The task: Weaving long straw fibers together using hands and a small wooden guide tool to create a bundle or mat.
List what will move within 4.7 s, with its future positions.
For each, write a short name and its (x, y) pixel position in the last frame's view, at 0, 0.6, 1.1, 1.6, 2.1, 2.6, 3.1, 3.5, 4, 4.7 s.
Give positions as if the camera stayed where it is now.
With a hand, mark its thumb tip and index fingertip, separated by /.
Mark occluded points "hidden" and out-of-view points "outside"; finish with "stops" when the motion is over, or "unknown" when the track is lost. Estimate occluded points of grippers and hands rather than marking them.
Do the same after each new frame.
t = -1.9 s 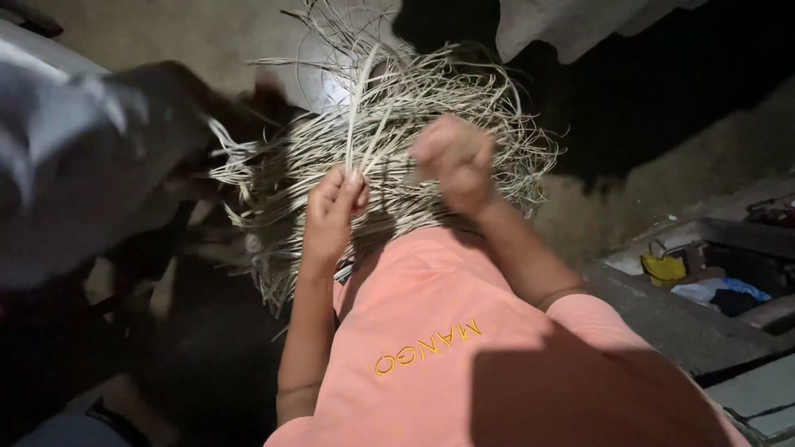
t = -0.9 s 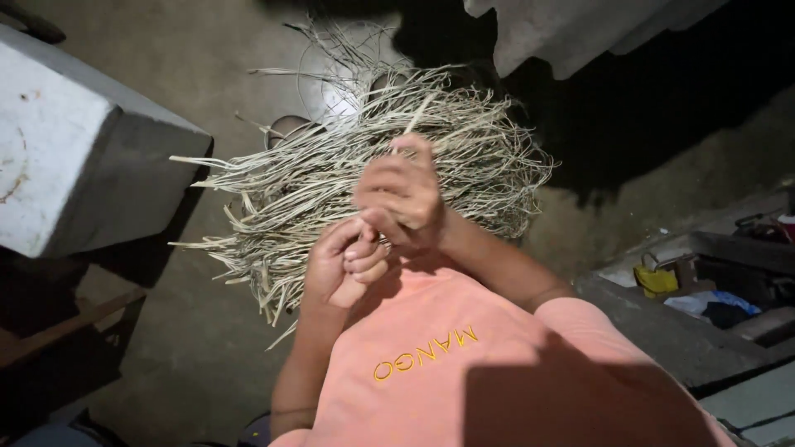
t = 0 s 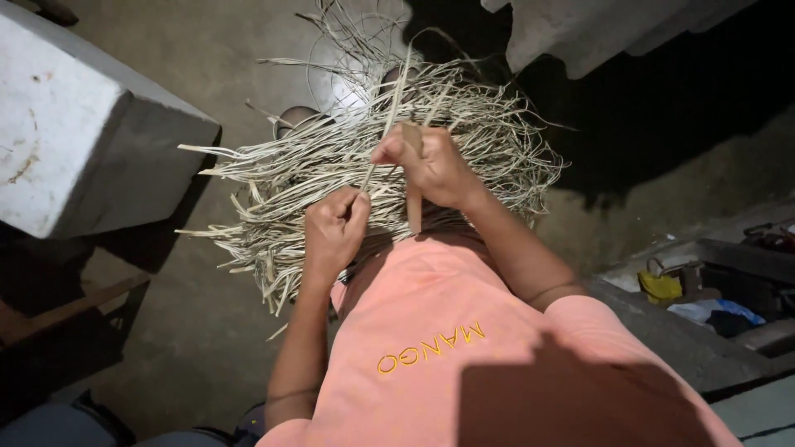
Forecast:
flat wooden stick tool: (412, 180) (376, 188) (439, 100) (448, 119) (472, 70) (379, 209) (468, 101) (372, 229) (477, 99) (341, 226)
small bunch of straw strips: (383, 147) (367, 179) (369, 186) (335, 191) (333, 148) (382, 168) (328, 214) (348, 174) (309, 211) (364, 160)
left hand: (362, 194)/(363, 218) (361, 198)/(359, 209) (304, 294)/(295, 321) (224, 284)/(230, 295) (319, 202)/(328, 213) (346, 215)/(353, 224) (219, 308)/(225, 329) (317, 241)/(325, 252) (172, 333)/(184, 339) (320, 229)/(306, 252)
right hand: (388, 143)/(373, 162) (335, 164)/(369, 184) (420, 55)/(430, 91) (421, 69)/(445, 106) (471, 79)/(476, 34) (334, 185)/(363, 190) (463, 50)/(458, 91) (329, 212)/(334, 208) (479, 44)/(471, 87) (292, 206)/(297, 199)

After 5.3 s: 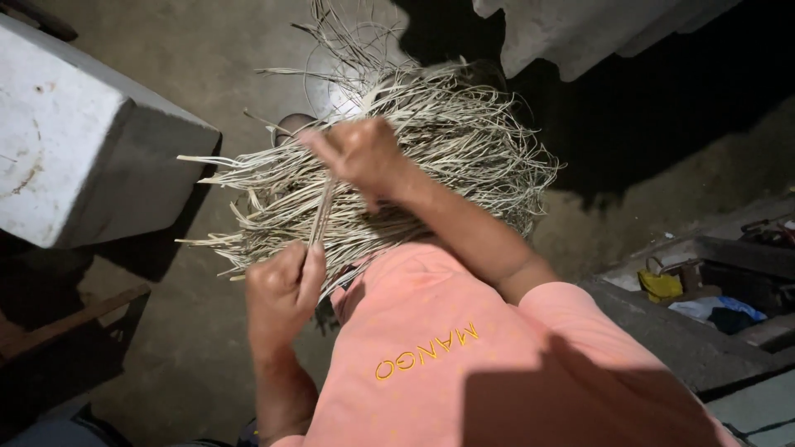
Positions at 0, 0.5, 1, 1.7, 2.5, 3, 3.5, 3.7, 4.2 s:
flat wooden stick tool: (354, 174) (395, 141) (394, 160) (427, 141) (411, 179) (391, 172) (394, 185) (379, 185) (401, 155)
small bunch of straw strips: (329, 189) (291, 221) (362, 166) (374, 149) (375, 176) (377, 186) (367, 175) (367, 183) (375, 172)
left hand: (318, 246)/(309, 282) (162, 348)/(143, 343) (365, 174)/(369, 186) (362, 168)/(367, 191) (368, 207)/(368, 221) (373, 209)/(377, 217) (364, 193)/(367, 210) (366, 193)/(367, 207) (358, 197)/(365, 213)
right hand: (308, 135)/(344, 163) (358, 92)/(386, 125) (348, 124)/(366, 125) (409, 96)/(404, 124) (378, 156)/(385, 170) (352, 159)/(383, 167) (361, 160)/(377, 173) (344, 160)/(371, 177) (369, 122)/(389, 138)

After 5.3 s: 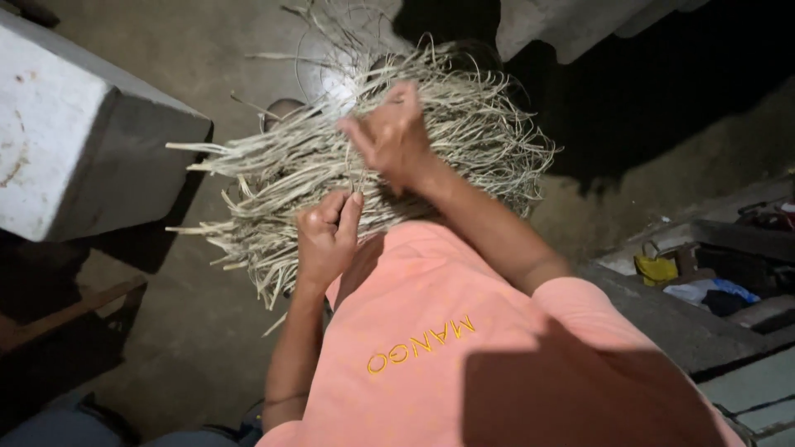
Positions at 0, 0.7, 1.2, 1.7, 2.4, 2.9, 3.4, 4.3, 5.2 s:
flat wooden stick tool: (380, 155) (380, 165) (380, 173) (464, 85) (437, 123) (373, 189) (448, 69) (464, 127) (422, 167)
small bunch of straw strips: (358, 168) (344, 157) (370, 176) (384, 175) (391, 164) (371, 195) (384, 152) (385, 166) (377, 149)
left hand: (355, 200)/(356, 220) (321, 193)/(327, 204) (369, 189)/(366, 211) (366, 221)/(368, 243) (373, 213)/(374, 230) (373, 209)/(368, 217) (351, 224)/(357, 242) (357, 204)/(367, 219) (371, 175)/(384, 185)
right hand: (346, 119)/(372, 148) (571, 20)/(578, 19) (344, 154)/(375, 177) (435, 39)/(460, 73) (414, 71)/(435, 110) (343, 175)/(363, 180) (423, 27)/(439, 59) (430, 88)/(435, 110) (389, 144)/(384, 144)

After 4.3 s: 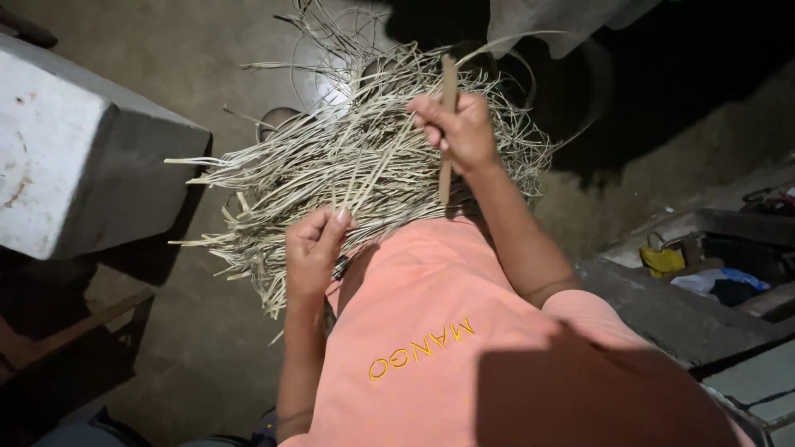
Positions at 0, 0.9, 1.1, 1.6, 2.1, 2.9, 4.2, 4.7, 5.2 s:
flat wooden stick tool: (447, 130) (408, 172) (409, 173) (429, 156) (453, 132) (414, 184) (455, 140) (501, 133) (392, 203)
small bunch of straw strips: (370, 174) (362, 157) (368, 162) (387, 176) (386, 188) (367, 157) (394, 180) (346, 190) (354, 193)
left hand: (345, 214)/(356, 227) (357, 183)/(371, 192) (364, 190)/(378, 204) (378, 219)/(389, 234) (371, 253)/(379, 271) (364, 188)/(376, 190) (373, 236)/(384, 242) (333, 244)/(344, 248) (349, 222)/(361, 231)
right hand: (411, 94)/(418, 115) (374, 151)/(369, 151) (380, 152)/(370, 155) (409, 130)/(398, 129) (442, 100)/(430, 99) (379, 163)/(378, 166) (447, 104)/(437, 104) (503, 75)/(477, 97) (350, 177)/(363, 183)

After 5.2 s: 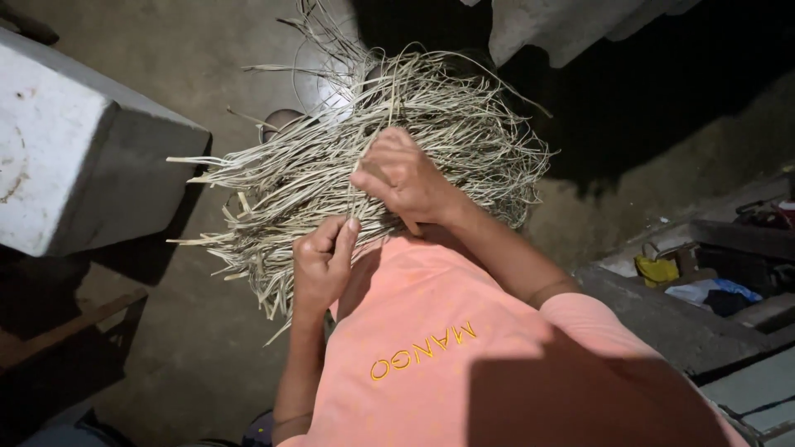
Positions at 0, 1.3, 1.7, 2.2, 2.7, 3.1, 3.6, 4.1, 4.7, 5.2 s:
flat wooden stick tool: (395, 202) hidden (360, 176) (351, 204) (468, 70) (418, 171) (395, 207) (384, 127) (360, 121) (498, 73)
small bunch of straw strips: (358, 192) (334, 226) (341, 198) (338, 210) (363, 192) (333, 228) (216, 225) (307, 177) (322, 176) (303, 208)
left hand: (352, 221)/(363, 230) (336, 249)/(337, 263) (335, 239)/(340, 258) (338, 234)/(338, 259) (305, 270)/(312, 274) (313, 277)/(302, 287) (238, 201)/(230, 196) (347, 171)/(345, 148) (335, 172)/(322, 177) (295, 206)/(296, 192)
right hand: (354, 176)/(367, 183) (299, 227)/(325, 221) (313, 147)/(345, 165) (300, 182)/(332, 188) (442, 21)/(455, 53) (393, 119)/(393, 132) (375, 179)/(373, 205) (343, 108)/(356, 144) (334, 108)/(319, 72) (466, 53)/(492, 85)

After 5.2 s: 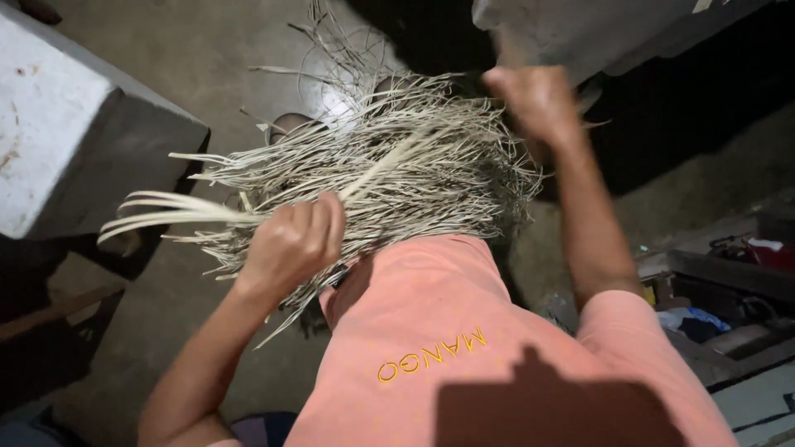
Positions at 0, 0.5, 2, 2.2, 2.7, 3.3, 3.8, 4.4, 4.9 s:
flat wooden stick tool: (519, 93) (399, 144) (400, 110) (438, 90) (423, 121) (395, 147) (413, 148) (405, 153) (413, 143)
small bunch of straw strips: (325, 202) (355, 177) (364, 151) (357, 148) (344, 161) (379, 155) (390, 157) (391, 163) (391, 156)
left hand: (317, 199)/(320, 186) (367, 193)/(363, 171) (340, 178)/(341, 177) (300, 195)/(306, 190) (289, 193)/(277, 184) (384, 170)/(376, 182) (394, 172)/(385, 189) (391, 178)/(380, 190) (390, 171)/(383, 186)
right hand: (491, 71)/(512, 104) (370, 133)/(397, 154) (383, 82)/(395, 115) (425, 63)/(430, 100) (406, 91)/(420, 113) (367, 132)/(393, 154) (378, 132)/(416, 161) (373, 136)/(412, 162) (381, 129)/(408, 158)

